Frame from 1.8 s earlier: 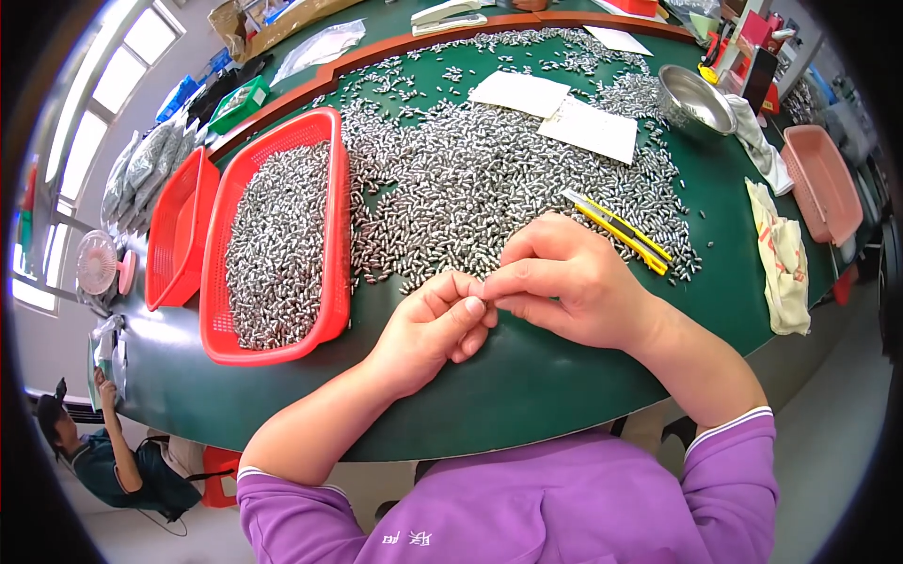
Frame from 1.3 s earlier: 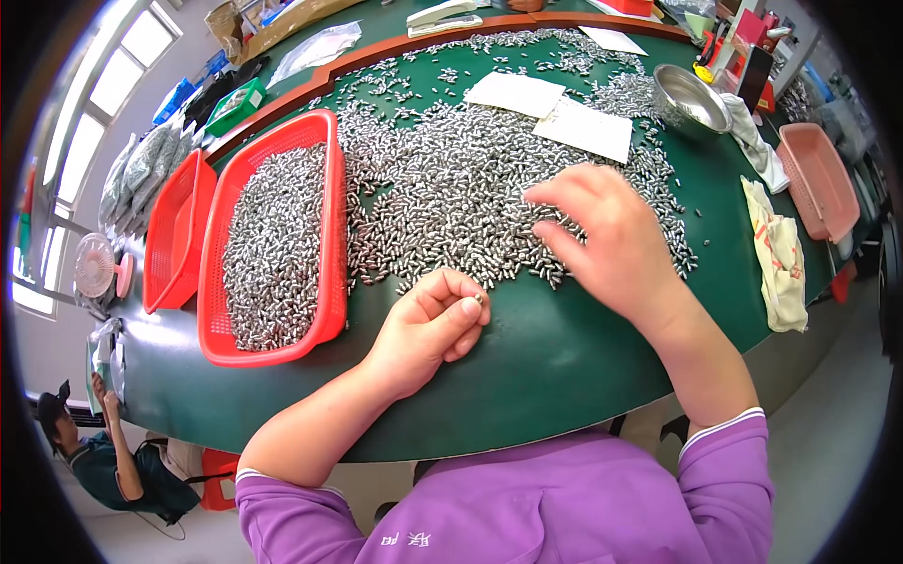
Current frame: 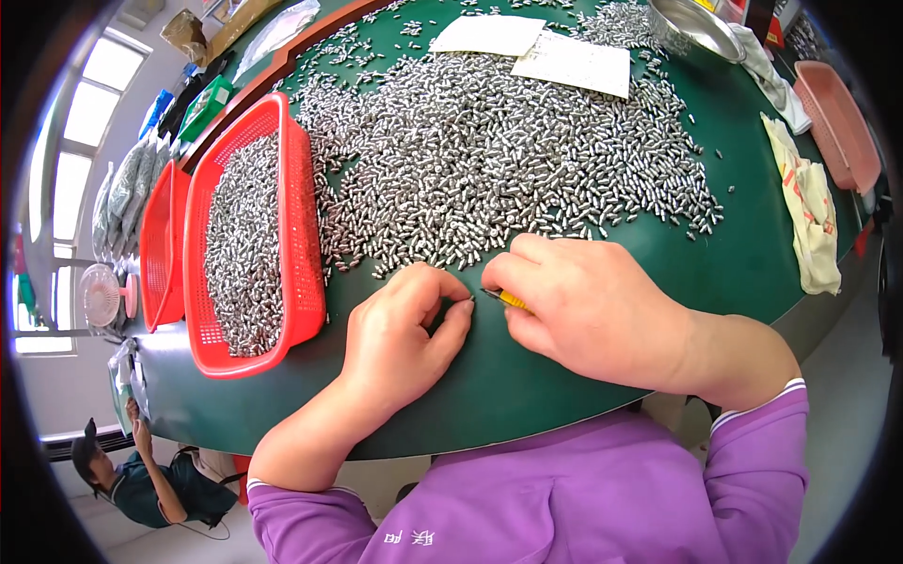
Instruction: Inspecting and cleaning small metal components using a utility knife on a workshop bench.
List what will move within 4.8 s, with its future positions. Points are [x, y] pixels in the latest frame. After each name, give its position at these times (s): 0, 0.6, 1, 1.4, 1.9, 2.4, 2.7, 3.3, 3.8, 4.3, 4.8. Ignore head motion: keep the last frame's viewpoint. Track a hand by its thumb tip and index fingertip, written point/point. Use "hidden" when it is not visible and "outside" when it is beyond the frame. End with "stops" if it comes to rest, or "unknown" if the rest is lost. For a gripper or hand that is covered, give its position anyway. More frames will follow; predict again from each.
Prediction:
yellow utility knife: [512, 300] [514, 305] [511, 300] [502, 300] [558, 141] [608, 196] stops
small silver metal piece: [471, 298] [469, 298] [469, 296] [466, 296] [434, 271] [433, 284] hidden hidden hidden hidden hidden
left hand: [462, 309]/[452, 302] [461, 307]/[444, 309] [461, 307]/[444, 308] [456, 305]/[442, 305] [426, 278]/[427, 276] [425, 286]/[440, 270] [431, 284]/[453, 269] [442, 275]/[459, 275] [439, 280]/[455, 279] [460, 297]/[471, 296] [467, 301]/[469, 298]
right hand: [522, 306]/[516, 288] [511, 311]/[508, 294] [508, 305]/[505, 294] [501, 303]/[491, 294] [547, 154]/[538, 137] [501, 234]/[508, 224] [503, 235]/[511, 232] [510, 248]/[521, 232] [525, 263]/[519, 240] [499, 274]/[494, 262] [484, 279]/[468, 270]

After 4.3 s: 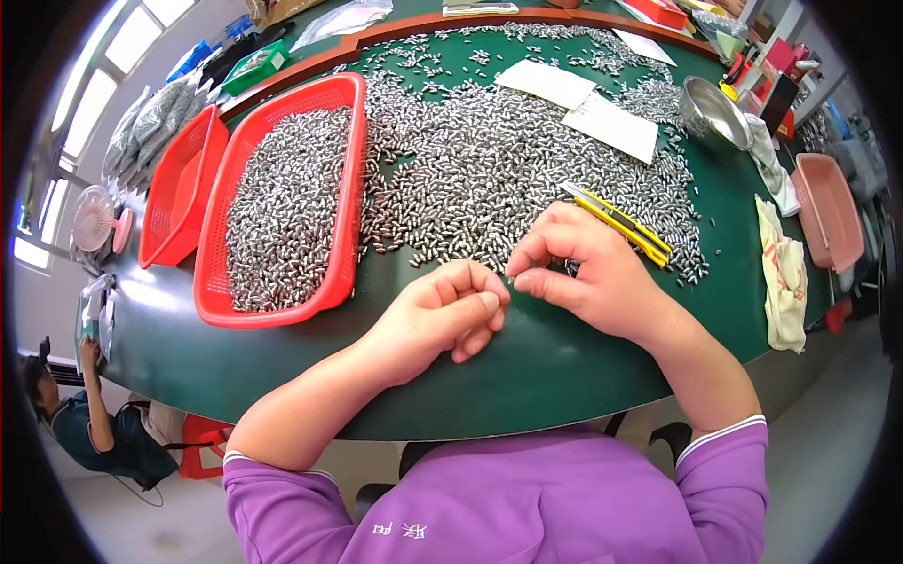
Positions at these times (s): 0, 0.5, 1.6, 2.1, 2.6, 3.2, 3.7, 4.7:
small silver metal piece: [508, 279] hidden hidden hidden hidden [489, 280] [485, 277] hidden
left hand: [493, 294]/[499, 297] [499, 298]/[497, 298] [505, 290]/[511, 290] [528, 286]/[524, 283] [503, 298]/[502, 298] [480, 278]/[493, 282] [480, 278]/[489, 280] [492, 293]/[498, 296]
right hand: [526, 283]/[525, 271] [518, 282]/[507, 271] [533, 282]/[536, 269] [536, 287]/[540, 271] [516, 295]/[508, 280] [529, 270]/[523, 258] [531, 271]/[530, 261] [511, 297]/[503, 280]

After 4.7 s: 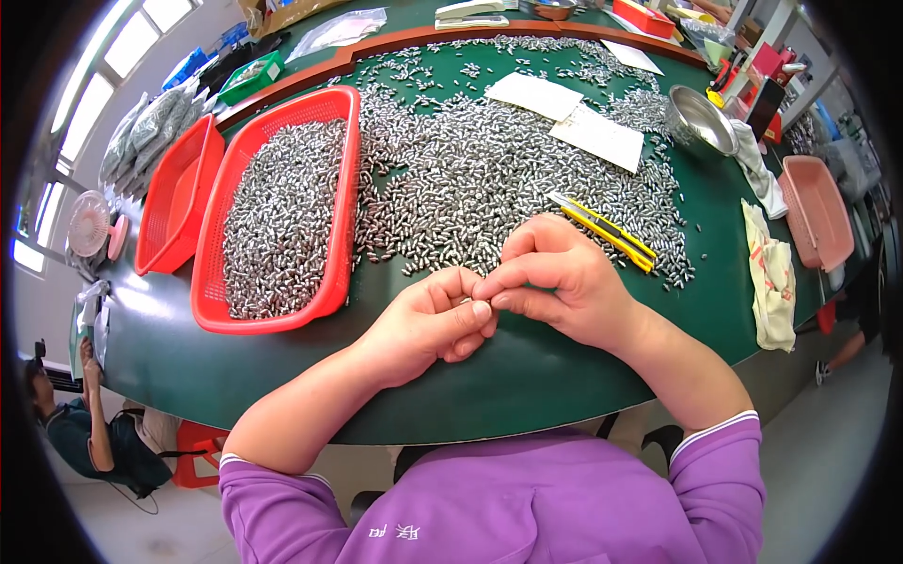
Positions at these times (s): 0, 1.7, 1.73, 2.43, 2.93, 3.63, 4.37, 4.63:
left hand: [481, 300]/[487, 303] [479, 296]/[489, 301] [478, 294]/[488, 299] [461, 276]/[489, 288] [454, 269]/[483, 282] [480, 298]/[488, 302] stops
right hand: [499, 303]/[491, 288] [500, 299]/[489, 285] [501, 295]/[491, 282] [522, 261]/[516, 252] [521, 275]/[517, 268] [507, 297]/[509, 284] [506, 298]/[496, 281] [507, 294]/[497, 279]

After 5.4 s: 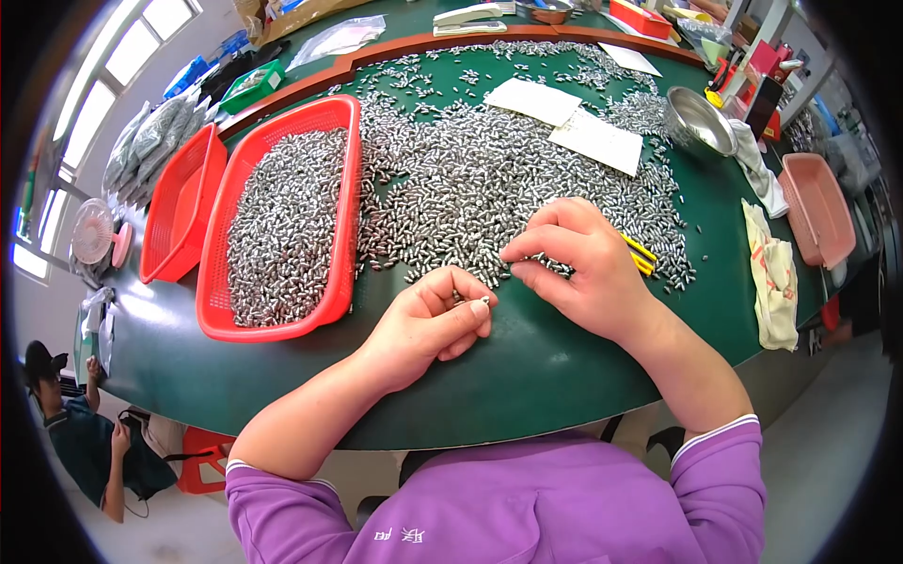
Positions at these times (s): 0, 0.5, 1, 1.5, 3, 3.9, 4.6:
yellow utility knife: [635, 252] [586, 219] [544, 341] [531, 358] hidden [606, 246] [606, 246]
small silver metal piece: [485, 299] [487, 312] [479, 323] [481, 324] [448, 286] hidden hidden
left hand: [480, 303]/[488, 300] [483, 323]/[474, 317] [474, 335]/[462, 319] [470, 332]/[464, 320] [446, 277]/[451, 298] [479, 303]/[482, 308] [472, 293]/[483, 296]
right hand: [525, 270]/[519, 257] [578, 226]/[582, 209] [534, 344]/[535, 322] [521, 350]/[519, 333] [533, 238]/[535, 231] [498, 305]/[492, 295] [505, 302]/[490, 288]

